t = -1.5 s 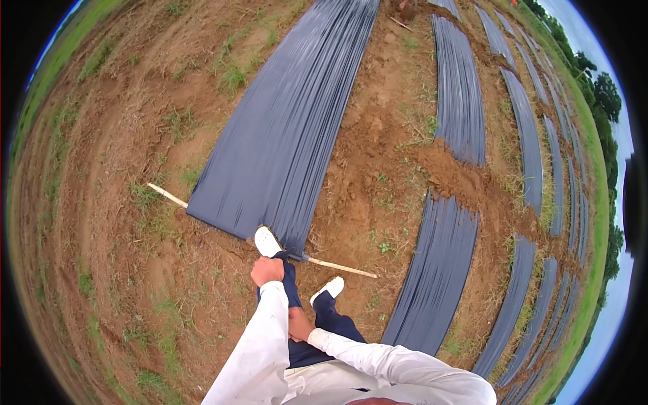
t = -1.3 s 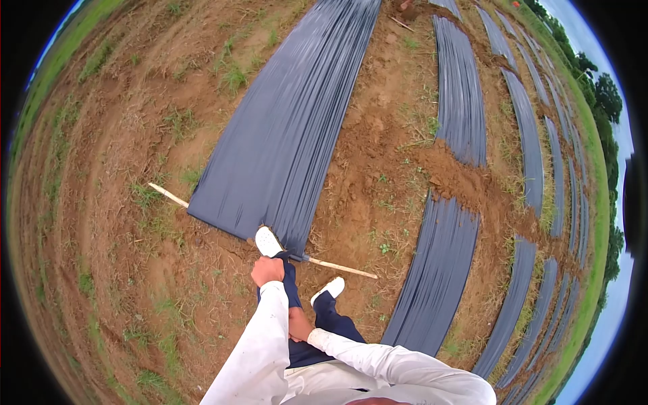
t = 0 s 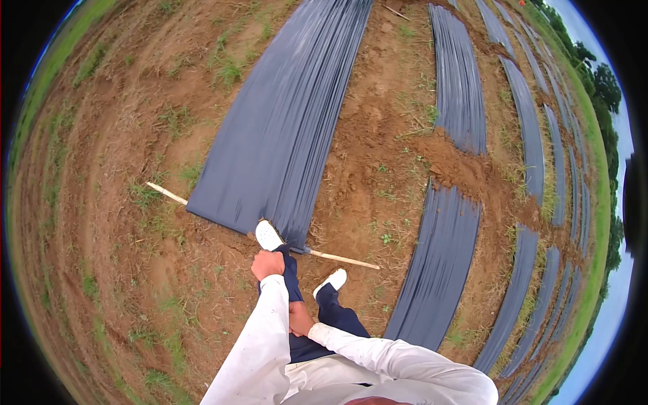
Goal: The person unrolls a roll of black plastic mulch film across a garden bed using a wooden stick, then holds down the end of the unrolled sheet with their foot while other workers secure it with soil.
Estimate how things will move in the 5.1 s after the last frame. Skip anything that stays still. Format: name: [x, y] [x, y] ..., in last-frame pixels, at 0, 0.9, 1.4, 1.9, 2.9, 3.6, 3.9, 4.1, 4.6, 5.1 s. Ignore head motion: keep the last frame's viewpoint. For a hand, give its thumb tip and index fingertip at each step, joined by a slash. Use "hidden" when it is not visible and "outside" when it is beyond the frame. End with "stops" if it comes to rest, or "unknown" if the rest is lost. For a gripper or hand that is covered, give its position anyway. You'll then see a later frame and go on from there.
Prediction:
left hand: [272, 254]/[268, 259] [276, 255]/[270, 259] [284, 277]/[252, 274] [293, 283]/[259, 276] [298, 279]/[263, 271] [291, 267]/[260, 257] [299, 264]/[286, 256] [296, 267]/[288, 264] [299, 271]/[292, 271] [267, 268]/[270, 267]
right hand: [282, 311]/[279, 319] [286, 309]/[288, 321] [395, 313]/[397, 311] [359, 316]/[361, 312] [372, 319]/[374, 316] [367, 318]/[369, 322] [308, 349]/[317, 355] [296, 340]/[302, 347] [293, 340]/[296, 346] [292, 344]/[306, 354]

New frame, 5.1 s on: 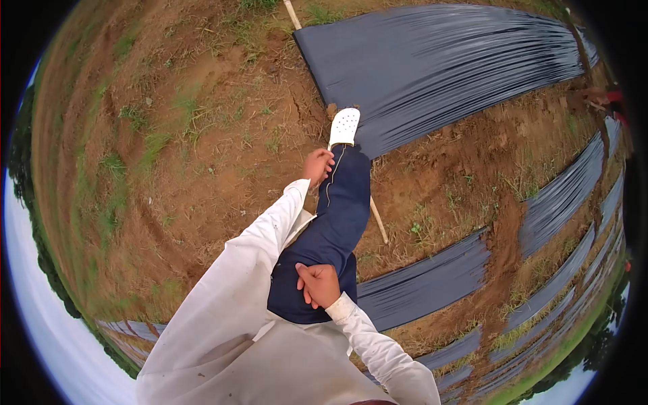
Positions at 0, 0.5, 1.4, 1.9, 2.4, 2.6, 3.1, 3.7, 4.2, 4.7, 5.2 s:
left hand: [331, 158]/[334, 160] [322, 142]/[325, 139] [329, 115]/[341, 107] [296, 161]/[296, 161] [429, 223]/[441, 232] [398, 233]/[417, 250] [373, 206]/[372, 193] [375, 198]/[371, 192] [388, 191]/[379, 190] [387, 187]/[379, 185] [384, 177]/[375, 176]
right hand: [299, 268]/[303, 289] [298, 295]/[298, 295] [301, 304]/[293, 301] [300, 295]/[296, 290] [426, 255]/[428, 229] [441, 237]/[438, 223] [321, 263]/[321, 274] [311, 248]/[310, 253] [324, 233]/[321, 246] [341, 227]/[335, 246] [332, 210]/[327, 232]

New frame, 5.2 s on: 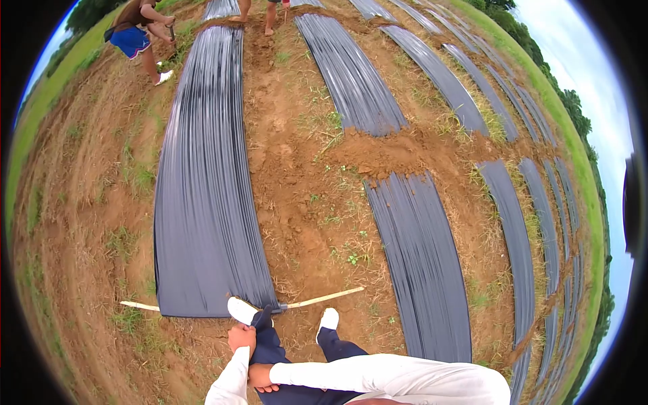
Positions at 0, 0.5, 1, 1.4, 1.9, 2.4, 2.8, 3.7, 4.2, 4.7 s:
left hand: [251, 328]/[249, 334] [247, 327]/[245, 333] [248, 328]/[246, 333] [252, 331]/[250, 339] [324, 374]/[322, 373] [175, 318]/[177, 323] [161, 302]/[165, 299] [166, 319]/[170, 319] stops
right hand: [244, 383]/[261, 389] [243, 381]/[258, 389] [247, 382]/[260, 389] [266, 364]/[274, 371] [305, 324]/[306, 325] [284, 285]/[286, 287] [280, 284]/[282, 285] [286, 300]/[288, 301] stops

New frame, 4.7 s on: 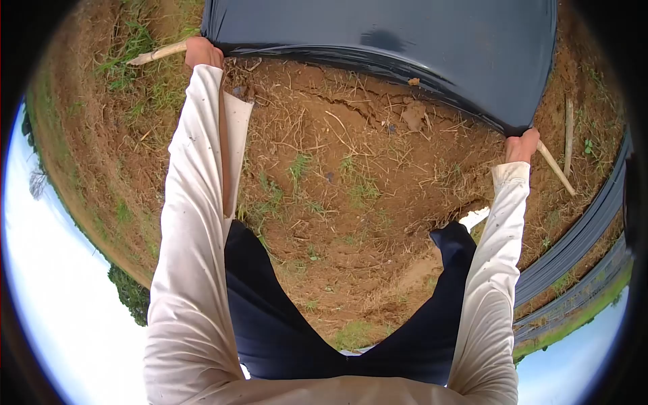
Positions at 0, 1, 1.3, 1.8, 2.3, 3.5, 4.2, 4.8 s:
black plastic mulch roll on a wooden stick: [375, 63] [473, 64] [443, 134] [381, 222] [338, 209] [350, 214] [361, 250] [365, 303]
left hand: [192, 47]/[198, 44] [59, 68]/[71, 44] [87, 99]/[98, 77] [145, 121]/[160, 107] [160, 116]/[175, 108] [152, 141]/[164, 129] [145, 147]/[154, 142] [101, 177]/[117, 157]
right hand: [532, 125]/[527, 123] [620, 216]/[624, 205] [606, 247]/[611, 231] [551, 220]/[545, 208] [532, 199]/[529, 191] [517, 195]/[509, 188] [532, 214]/[523, 207] [549, 247]/[542, 234]

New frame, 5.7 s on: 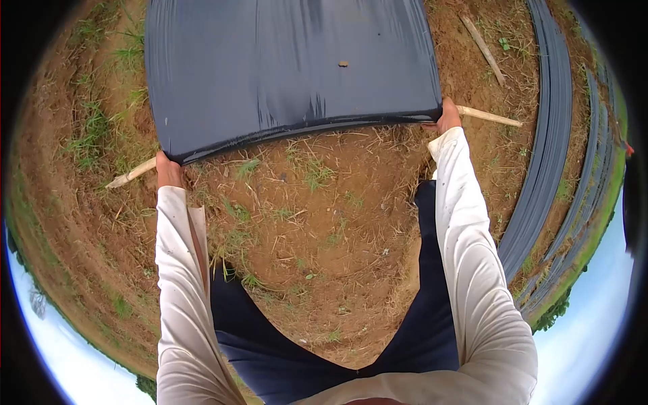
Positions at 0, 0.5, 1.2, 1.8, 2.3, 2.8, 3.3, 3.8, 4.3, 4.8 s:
black plastic mulch roll on a wooden stick: [304, 124] [305, 122] [305, 118] [311, 212] [304, 205] [307, 204] [320, 221] [320, 216] [330, 212] [319, 215]
left hand: [165, 150]/[171, 144] [159, 147]/[168, 142] [157, 150]/[163, 145] [181, 230]/[186, 223] [179, 222]/[184, 218] [177, 223]/[184, 218] [195, 237]/[199, 232] [192, 229]/[198, 229] [192, 220]/[201, 218] [189, 227]/[196, 228]
right hand: [442, 98]/[436, 103] [437, 92]/[434, 95] [436, 87]/[432, 87] [427, 159]/[424, 160] [422, 159]/[419, 162] [424, 163]/[421, 166] [428, 176]/[424, 179] [428, 174]/[428, 179] stops

